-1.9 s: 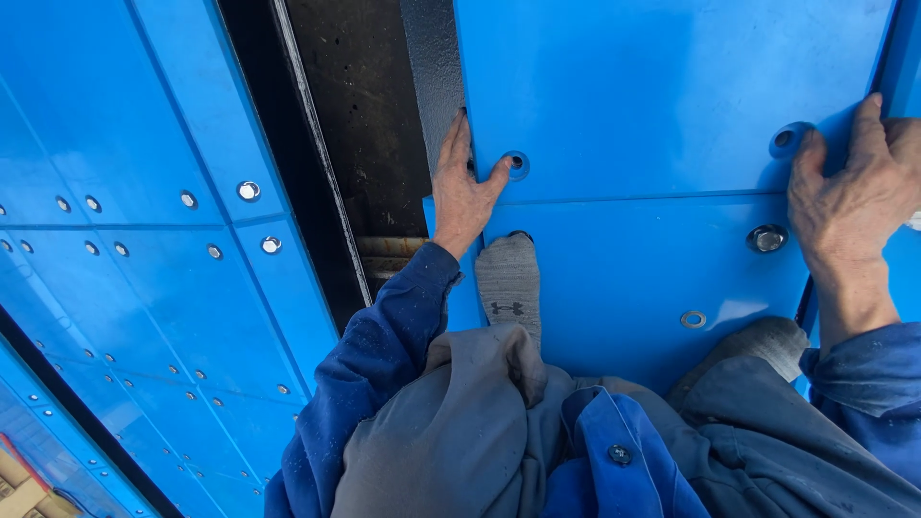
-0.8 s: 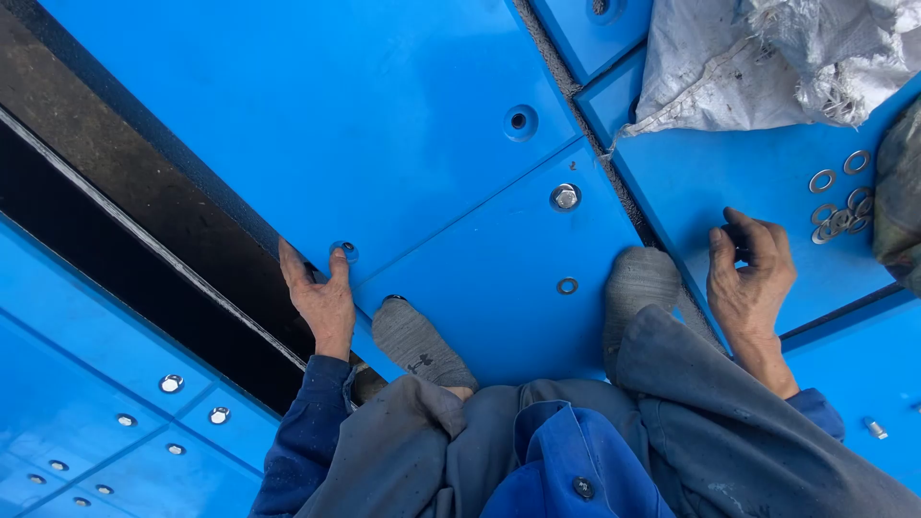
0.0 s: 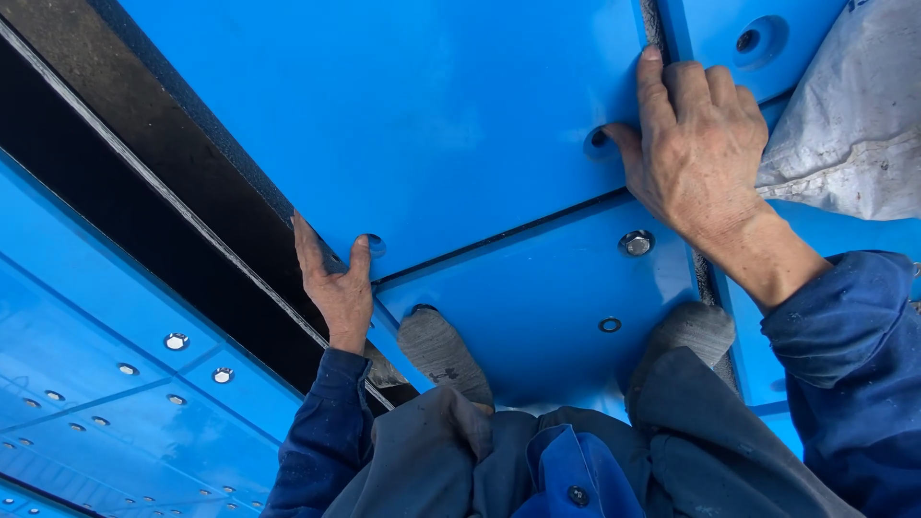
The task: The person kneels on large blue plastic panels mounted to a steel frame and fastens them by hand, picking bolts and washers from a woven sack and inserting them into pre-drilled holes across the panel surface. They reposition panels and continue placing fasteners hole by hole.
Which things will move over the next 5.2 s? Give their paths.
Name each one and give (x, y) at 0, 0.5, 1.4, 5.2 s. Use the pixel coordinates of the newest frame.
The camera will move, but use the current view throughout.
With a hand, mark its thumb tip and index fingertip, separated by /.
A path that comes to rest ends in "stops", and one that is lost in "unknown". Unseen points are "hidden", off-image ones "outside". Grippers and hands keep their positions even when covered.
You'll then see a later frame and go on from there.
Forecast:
large blue plastic panel: (417, 94) (435, 104) outside outside
white woven sack: (856, 122) (856, 122) (862, 71) outside
left hand: (368, 240)/(304, 212) (376, 251)/(318, 223) (451, 240)/(410, 188) unknown
right hand: (616, 138)/(651, 58) (634, 149)/(668, 95) outside outside

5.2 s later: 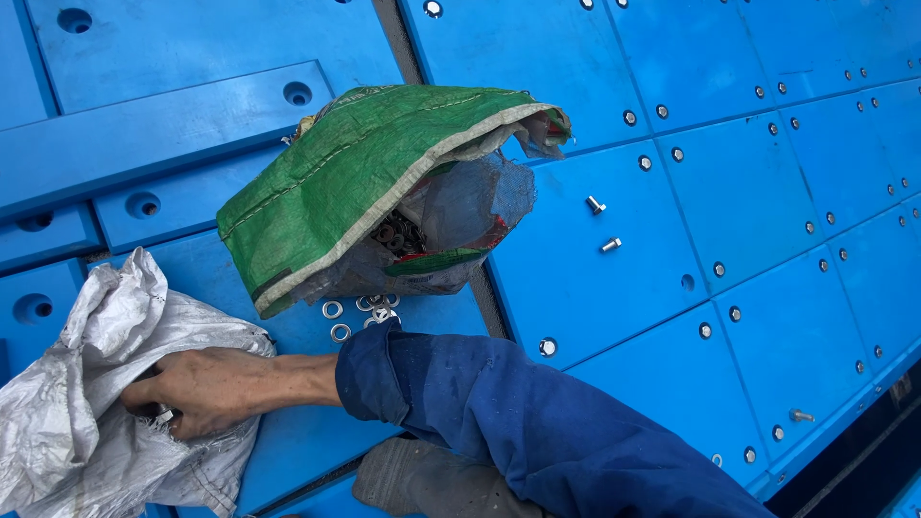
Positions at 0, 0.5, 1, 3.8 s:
white woven sack: (115, 396) (159, 432) stops
right hand: (178, 433)/(130, 413) outside/(221, 514) (387, 406)/(369, 363) (287, 350)/(283, 347)

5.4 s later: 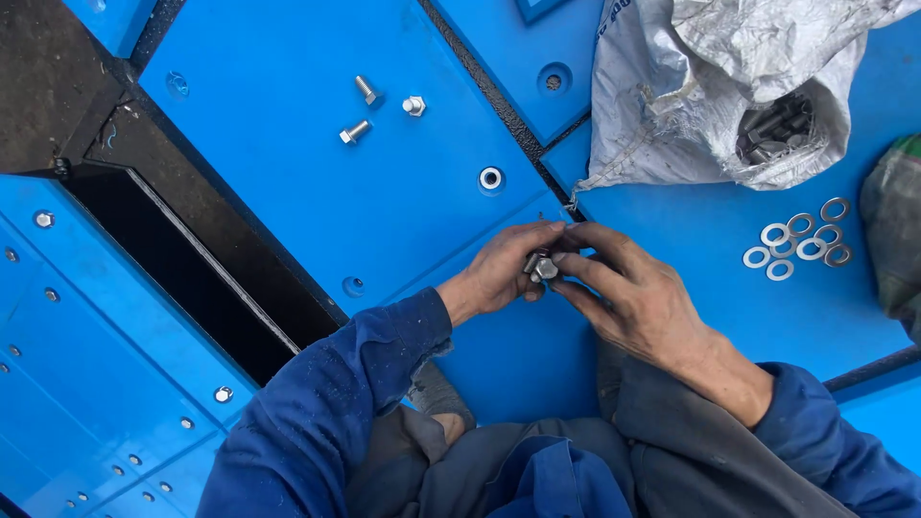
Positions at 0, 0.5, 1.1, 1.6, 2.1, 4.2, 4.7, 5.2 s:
white woven sack: (727, 86) (727, 86) (718, 85) (765, 26) (758, 41) (707, 53) stops
steel hex bolt: (545, 268) (386, 178) (402, 119) stops
steel hex bolt: (531, 265) (374, 178) (352, 170) stops
left hand: (550, 219)/(568, 248) (353, 155)/(377, 153) (499, 253)/(501, 253) (516, 235)/(514, 242) (515, 208)/(510, 217) unknown
right hand: (573, 291)/(573, 256) (789, 250)/(783, 236) (726, 114)/(741, 89) (707, 84)/(728, 24) (707, 78)/(717, 31) (743, 289)/(812, 259) (751, 225)/(820, 193) (785, 260)/(792, 235)

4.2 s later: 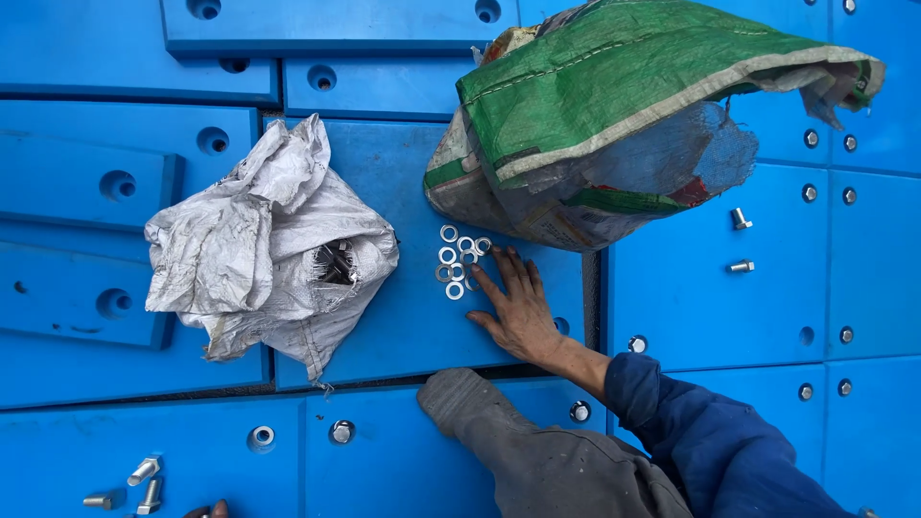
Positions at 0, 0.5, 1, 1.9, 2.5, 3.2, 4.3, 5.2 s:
flat steel washer: hidden hidden (413, 310) (408, 313) (250, 502) outside outside outside
flat steel washer: hidden hidden (444, 271) (440, 304) (361, 369) (238, 462) stops
right hand: (467, 321)/(466, 274) (425, 289)/(422, 247) (463, 285)/(446, 272) (436, 304)/(431, 297) (347, 376)/(347, 371) (198, 501)/(181, 484) (158, 415)/(135, 404) (145, 475)/(118, 470)

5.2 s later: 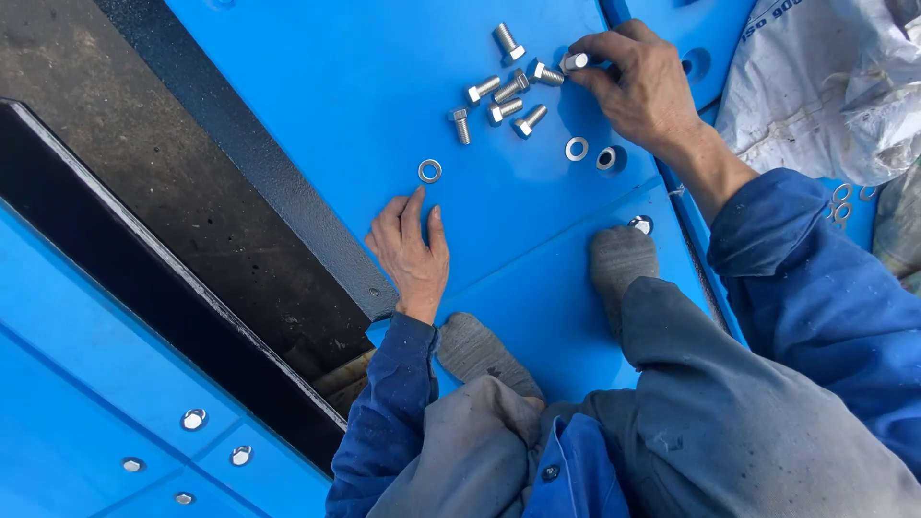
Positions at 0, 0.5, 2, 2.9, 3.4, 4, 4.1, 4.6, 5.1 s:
steel hex bolt: (574, 62) (680, 93) (722, 269) (681, 214) (687, 169) (623, 154) (622, 157) (618, 159) (626, 157)
flat steel washer: (607, 158) (607, 158) (539, 149) (572, 152) (647, 153) hidden hidden hidden hidden
left hand: (439, 211)/(421, 192) (516, 222)/(518, 197) (537, 147)/(526, 135) (572, 176)/(560, 151) (617, 168)/(614, 155) (499, 163)/(489, 151) (497, 162)/(488, 153) (512, 158)/(504, 147) (513, 156)/(505, 145)
right hand: (579, 74)/(581, 42) (684, 93)/(685, 82) (748, 292)/(724, 269) (693, 236)/(697, 209) (703, 187)/(713, 157) (644, 168)/(636, 150) (652, 163)/(634, 148) (632, 171)/(629, 159) (631, 173)/(636, 153)

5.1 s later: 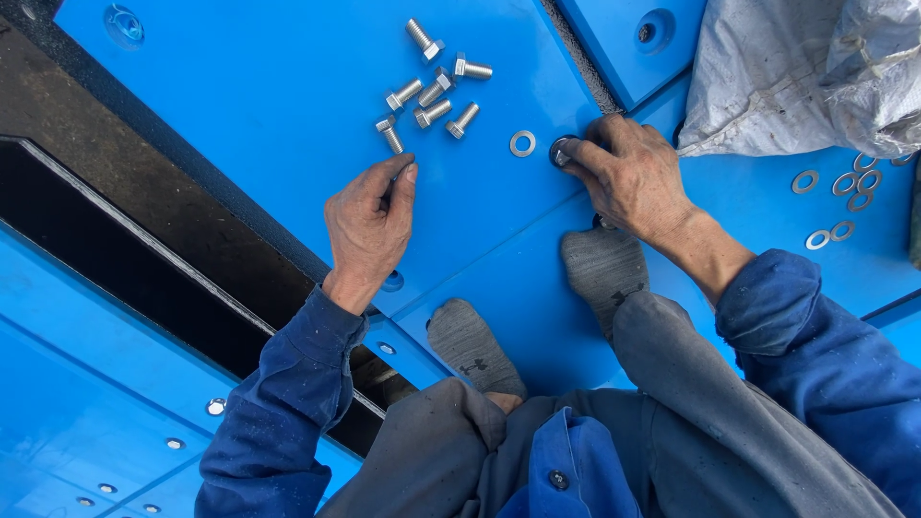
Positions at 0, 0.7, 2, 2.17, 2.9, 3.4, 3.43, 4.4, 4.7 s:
large blue plastic panel: (345, 98) (345, 98) (345, 98) (345, 98) (345, 98) (377, 163) stops
left hand: (417, 175)/(412, 162) (435, 181)/(431, 166) (417, 213)/(413, 203) (405, 265)/(391, 269) (384, 285)/(339, 275) stops
right hand: (564, 172)/(566, 150) (559, 169)/(585, 150) (564, 158)/(576, 147) (572, 156)/(571, 145) (572, 167)/(560, 150) (557, 163)/(589, 157) (558, 162)/(590, 157) (560, 153)/(590, 158) (555, 175)/(574, 145)

